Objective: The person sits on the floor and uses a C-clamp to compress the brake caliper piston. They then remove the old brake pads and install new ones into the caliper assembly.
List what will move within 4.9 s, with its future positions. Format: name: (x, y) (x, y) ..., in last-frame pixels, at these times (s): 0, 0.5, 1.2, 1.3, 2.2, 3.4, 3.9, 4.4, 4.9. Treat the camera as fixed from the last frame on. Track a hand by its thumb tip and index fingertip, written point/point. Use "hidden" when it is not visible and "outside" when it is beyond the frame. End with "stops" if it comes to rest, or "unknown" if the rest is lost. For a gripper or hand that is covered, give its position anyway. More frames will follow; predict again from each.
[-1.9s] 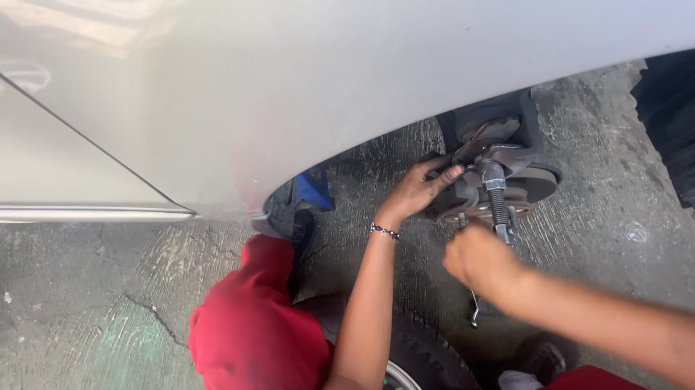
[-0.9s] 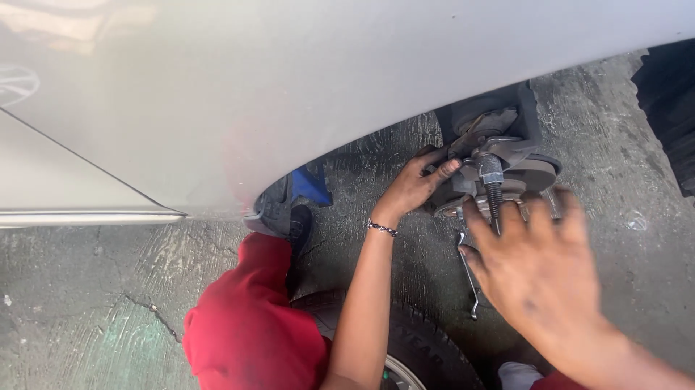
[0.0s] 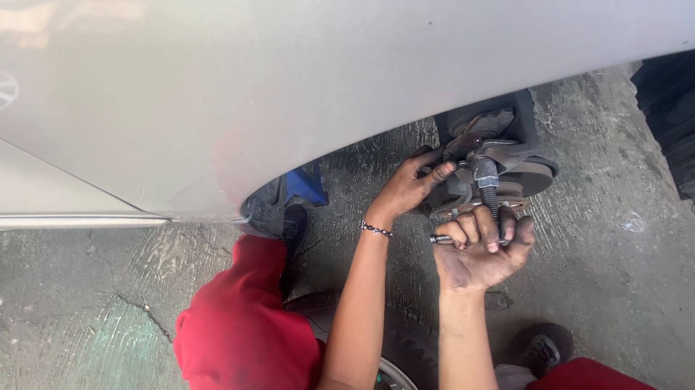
metal screw clamp (piston compressor): (489, 190) (490, 192) (493, 189) (495, 190) (494, 189) (475, 194) (407, 214) (443, 272) (442, 274)
dark worn brake pad: (480, 130) (481, 132) (485, 136) (486, 136) (482, 135) (485, 145) (387, 165) (404, 230) (401, 244)
left hand: (454, 168)/(448, 151) (457, 172)/(444, 155) (462, 171)/(451, 154) (462, 171)/(450, 155) (462, 172)/(449, 145) (461, 169)/(458, 152) (386, 187)/(381, 171) (394, 244)/(391, 245) (397, 150)/(383, 137)
right hand: (534, 223)/(506, 248) (524, 218)/(500, 209) (468, 228)/(476, 211) (486, 216)/(489, 206) (564, 256)/(534, 210) (473, 208)/(468, 211) (412, 214)/(408, 218) (450, 273)/(444, 276) (448, 278)/(442, 281)

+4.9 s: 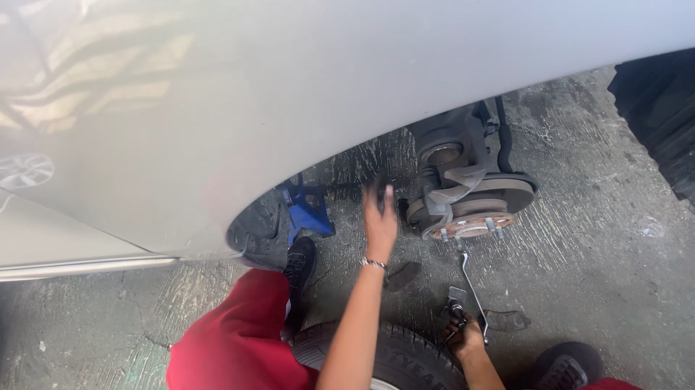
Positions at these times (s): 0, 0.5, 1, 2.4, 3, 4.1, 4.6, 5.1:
metal screw clamp (piston compressor): (457, 307) (460, 306) (455, 311) (453, 314) (474, 288) (468, 267) stops
dark worn brake pad: (403, 276) (403, 276) (403, 276) (403, 276) (433, 264) (420, 255) stops
dark worn brake pad: (506, 321) (506, 321) (506, 321) (506, 321) (506, 321) (532, 313) (515, 304) (517, 270)
left hand: (390, 189)/(378, 175) (450, 158)/(433, 122) (442, 164)/(437, 137) (461, 246)/(442, 221) (432, 281)/(419, 261) (421, 256)/(411, 255) (424, 258)/(410, 255) (426, 258)/(411, 258)
right hand: (464, 311)/(457, 314) (468, 311)/(460, 313) (460, 314)/(453, 315) (458, 314)/(450, 316) (484, 298)/(481, 298) (550, 308)/(536, 302) (533, 292)/(520, 290) (556, 301)/(576, 313)

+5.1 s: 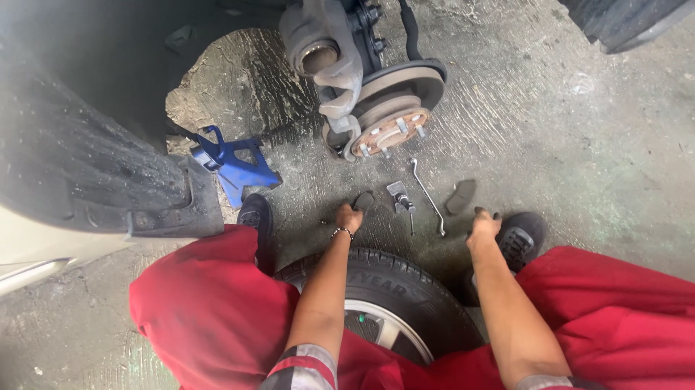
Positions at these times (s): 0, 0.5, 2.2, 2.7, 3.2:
left hand: (365, 206)/(351, 210) (364, 215)/(355, 207) (364, 254)/(357, 226) (450, 223)/(457, 178) (648, 84)/outside
right hand: (477, 209)/(497, 214) (470, 211)/(471, 206) unknown

